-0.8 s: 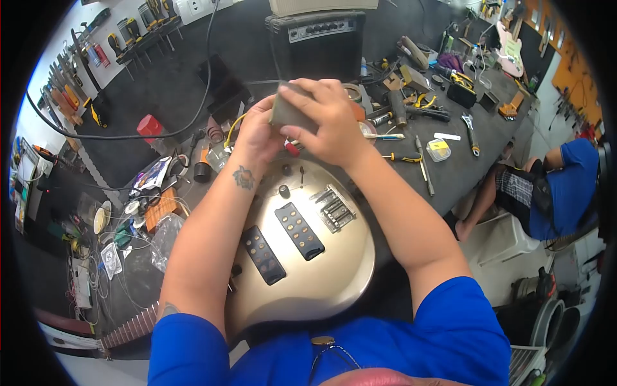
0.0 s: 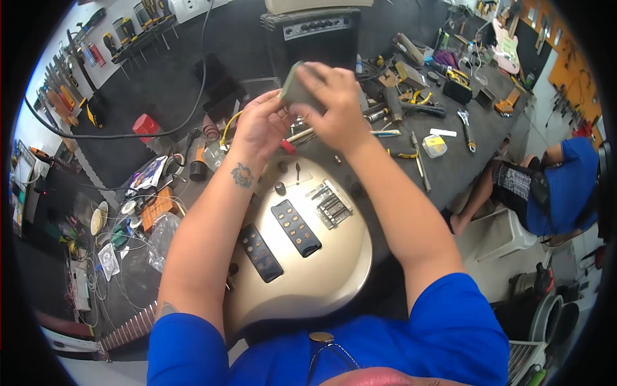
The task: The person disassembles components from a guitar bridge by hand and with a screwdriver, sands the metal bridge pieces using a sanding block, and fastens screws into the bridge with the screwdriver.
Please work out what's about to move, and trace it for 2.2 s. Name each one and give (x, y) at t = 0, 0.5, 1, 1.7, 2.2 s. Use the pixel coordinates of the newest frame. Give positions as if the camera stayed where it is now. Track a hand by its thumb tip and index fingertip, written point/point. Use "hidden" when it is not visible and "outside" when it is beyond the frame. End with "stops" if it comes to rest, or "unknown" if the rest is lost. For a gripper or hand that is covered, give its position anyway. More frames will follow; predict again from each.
grey-green sanding block: (302, 90) (296, 93) (289, 99) (363, 86) (368, 82)
small metal bridge piece: hidden hidden hidden (441, 280) (327, 100)
left hand: (276, 93)/(287, 91) (275, 95)/(283, 90) (277, 91)/(285, 85) (396, 278)/(421, 254) (310, 97)/(326, 85)
right hand: (298, 109)/(300, 72) (290, 116)/(290, 76) (284, 120)/(280, 79) (353, 93)/(366, 80) (363, 94)/(374, 79)

